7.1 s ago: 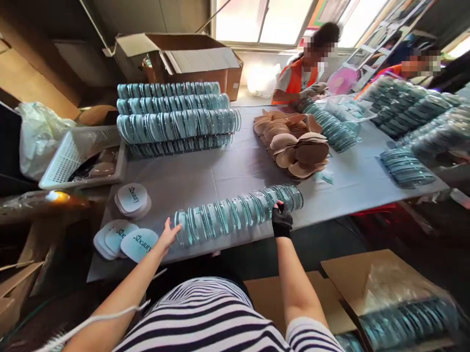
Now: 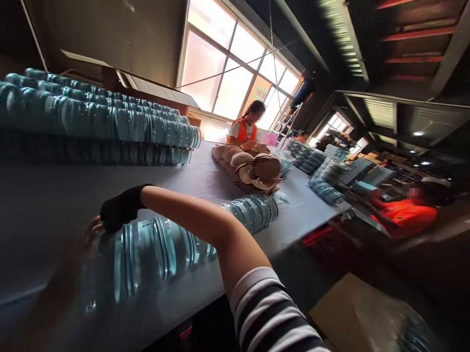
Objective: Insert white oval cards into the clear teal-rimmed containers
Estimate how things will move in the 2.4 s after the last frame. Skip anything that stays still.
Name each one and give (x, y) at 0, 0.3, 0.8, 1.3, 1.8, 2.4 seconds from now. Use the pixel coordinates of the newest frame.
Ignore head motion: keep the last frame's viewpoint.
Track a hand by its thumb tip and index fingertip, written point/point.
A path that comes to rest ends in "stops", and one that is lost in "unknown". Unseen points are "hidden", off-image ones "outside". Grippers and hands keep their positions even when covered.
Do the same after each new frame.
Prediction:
right hand: (105, 233)/(116, 228) (103, 234)/(114, 228) (106, 231)/(111, 223) (99, 266)/(105, 261) (142, 250)/(144, 244) (148, 234)/(152, 222)

